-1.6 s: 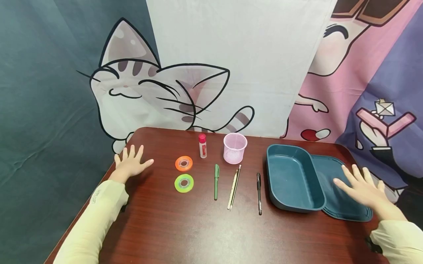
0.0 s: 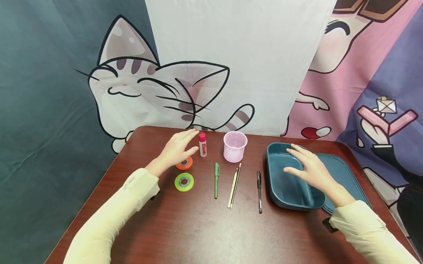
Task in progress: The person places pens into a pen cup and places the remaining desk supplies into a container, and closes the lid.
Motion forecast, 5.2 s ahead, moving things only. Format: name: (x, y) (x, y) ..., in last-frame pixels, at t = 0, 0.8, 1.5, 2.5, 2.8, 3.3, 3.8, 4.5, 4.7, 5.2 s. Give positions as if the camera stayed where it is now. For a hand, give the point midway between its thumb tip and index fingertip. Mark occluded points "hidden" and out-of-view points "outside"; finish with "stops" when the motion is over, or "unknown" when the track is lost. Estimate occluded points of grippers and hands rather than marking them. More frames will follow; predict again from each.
green pen: (216, 180) (216, 180) (216, 180) (216, 180) (216, 180) (214, 182) (215, 184) (219, 187) (220, 188) (228, 183)
left hand: (197, 140) (220, 142) (229, 141) stops
right hand: (287, 161) (256, 167) (232, 173) (217, 171) (214, 173) (213, 178) (219, 179) (228, 184) (230, 185) (238, 178)

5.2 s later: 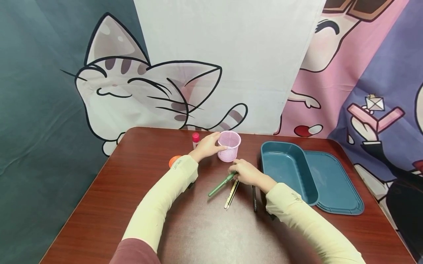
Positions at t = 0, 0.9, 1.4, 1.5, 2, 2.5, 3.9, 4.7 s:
green pen: (223, 183) (243, 152) (245, 137) (245, 136) (240, 135) (236, 140) (233, 141) (232, 143)
right hand: (232, 178) (253, 151) (255, 138) (255, 136) (249, 133) (243, 134) (243, 133) (242, 150)

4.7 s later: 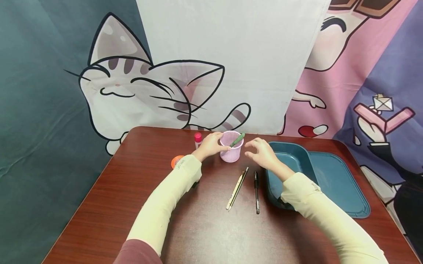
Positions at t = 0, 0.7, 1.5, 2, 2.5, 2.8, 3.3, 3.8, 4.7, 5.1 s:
light wooden pencil: (235, 190) (235, 190) (235, 190) (232, 192) (231, 193) (230, 192) (226, 190) (228, 184) (247, 158) (252, 147)
right hand: (245, 151) (236, 171) (234, 182) (233, 185) (234, 187) (233, 187) (232, 187) (236, 182) (257, 157) (262, 147)

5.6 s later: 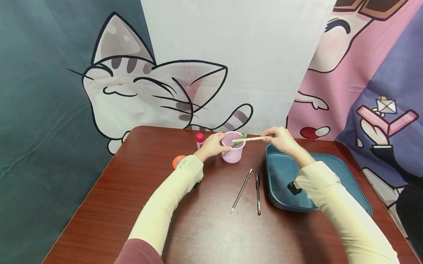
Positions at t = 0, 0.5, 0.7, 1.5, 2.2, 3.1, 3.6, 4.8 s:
light wooden pencil: (254, 139) (250, 138) (248, 138) (244, 142) (240, 144) stops
right hand: (263, 138) (256, 137) (254, 137) (250, 138) (246, 137) (253, 137) (254, 146) (241, 170)

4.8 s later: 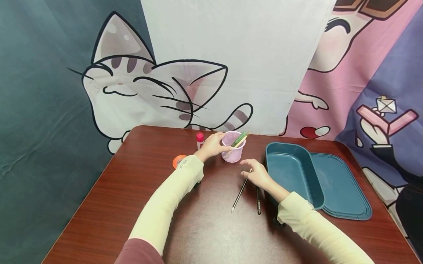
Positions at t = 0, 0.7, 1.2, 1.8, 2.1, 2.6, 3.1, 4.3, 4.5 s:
dark striped pencil: (242, 190) (242, 190) (241, 190) (241, 189) (240, 189) (238, 189) (238, 189) (234, 186) (233, 185)
black pen: (258, 194) (258, 194) (253, 179) (249, 200) (247, 201) (243, 203) (237, 202) (233, 200) (231, 199)
right hand: (241, 169) (244, 173) (245, 176) (246, 181) (245, 183) (245, 188) (244, 191) stops

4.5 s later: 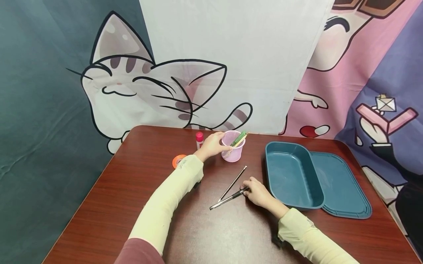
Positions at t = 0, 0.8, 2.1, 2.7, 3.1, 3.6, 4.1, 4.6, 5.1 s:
black pen: (230, 198) (229, 190) (255, 133) (251, 129) (247, 131) (242, 136) (241, 140) stops
right hand: (243, 193) (245, 185) (272, 133) (261, 126) (256, 124) (251, 127) (247, 133) (245, 135) (249, 141)

